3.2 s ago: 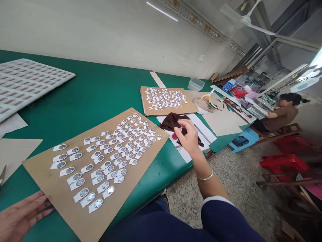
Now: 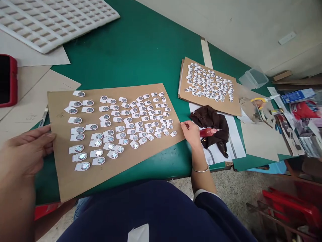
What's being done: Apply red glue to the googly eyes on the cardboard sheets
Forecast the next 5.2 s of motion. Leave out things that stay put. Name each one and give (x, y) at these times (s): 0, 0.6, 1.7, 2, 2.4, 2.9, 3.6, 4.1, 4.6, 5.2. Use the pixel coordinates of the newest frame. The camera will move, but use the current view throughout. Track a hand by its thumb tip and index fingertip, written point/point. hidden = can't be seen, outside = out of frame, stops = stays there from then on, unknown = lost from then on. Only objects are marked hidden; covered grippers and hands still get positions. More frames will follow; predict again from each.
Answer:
cardboard sheet with googly eyes: (116, 131) (117, 132) (103, 137) stops
left hand: (61, 136)/(56, 126) (56, 133)/(60, 125) (61, 138)/(61, 126) (63, 137)/(62, 126) (63, 139)/(63, 126) (62, 141)/(61, 128) (62, 143)/(63, 127) (61, 144)/(63, 128) unknown
right hand: (182, 123)/(182, 125) (165, 141)/(160, 134) (143, 154)/(136, 146) (143, 153)/(137, 146) (137, 155)/(131, 148) (122, 166)/(118, 156) (110, 173)/(105, 163) (109, 172)/(103, 165) (96, 180)/(92, 169) (92, 176)/(87, 166)

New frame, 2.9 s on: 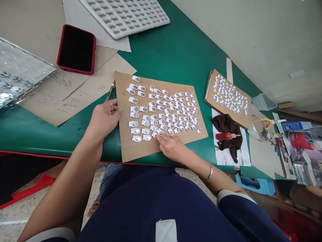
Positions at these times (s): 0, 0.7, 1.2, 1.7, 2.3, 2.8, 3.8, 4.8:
right hand: (161, 143)/(156, 135) (154, 145)/(148, 137) (154, 144)/(147, 138) (144, 148)/(138, 139) (144, 143)/(137, 135) (142, 138)/(135, 133) (152, 130)/(147, 125) (170, 126)/(162, 119)

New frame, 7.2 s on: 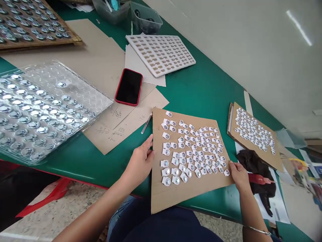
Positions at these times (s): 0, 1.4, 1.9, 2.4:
cardboard sheet with googly eyes: (190, 155) (216, 143) (228, 169) (273, 160)
right hand: (230, 162)/(229, 165) (266, 165)/(259, 166) (286, 188)/(279, 190) (312, 181)/(305, 184)

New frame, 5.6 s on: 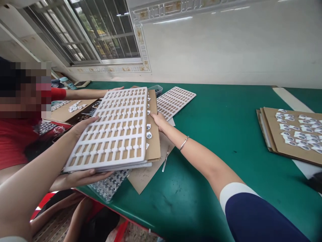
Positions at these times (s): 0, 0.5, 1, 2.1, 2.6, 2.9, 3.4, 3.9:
white foam grid sheets: (113, 128) (141, 129) (188, 145) (206, 150) (207, 149) (207, 148) (217, 153) (218, 148)
stack of cardboard sheets with googly eyes: (123, 131) (151, 133) (197, 149) (223, 156) (237, 162) stops
left hand: (97, 160)/(102, 150) (123, 120)/(128, 124) unknown
right hand: (150, 113)/(150, 112) (173, 112)/(173, 113) (215, 126)/(213, 126) (233, 132)/(236, 133) (296, 154)/(294, 150) (309, 194)/(306, 197) (302, 176)/(290, 178) (288, 144)/(277, 149)

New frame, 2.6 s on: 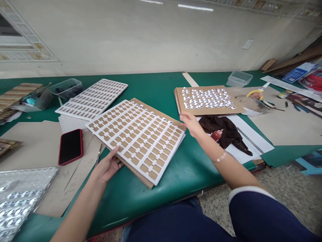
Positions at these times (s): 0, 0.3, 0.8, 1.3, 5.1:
white foam grid sheets: (137, 136) (136, 136) (137, 137) (139, 132) (66, 107)
left hand: (119, 149)/(121, 146) (122, 150)/(122, 148) (127, 153)/(127, 150) (139, 151)/(139, 149) (81, 143)/(77, 144)
right hand: (179, 117)/(180, 115) (188, 138)/(187, 140) (186, 129)/(182, 133) (180, 113)/(177, 118) (170, 135)/(170, 133)

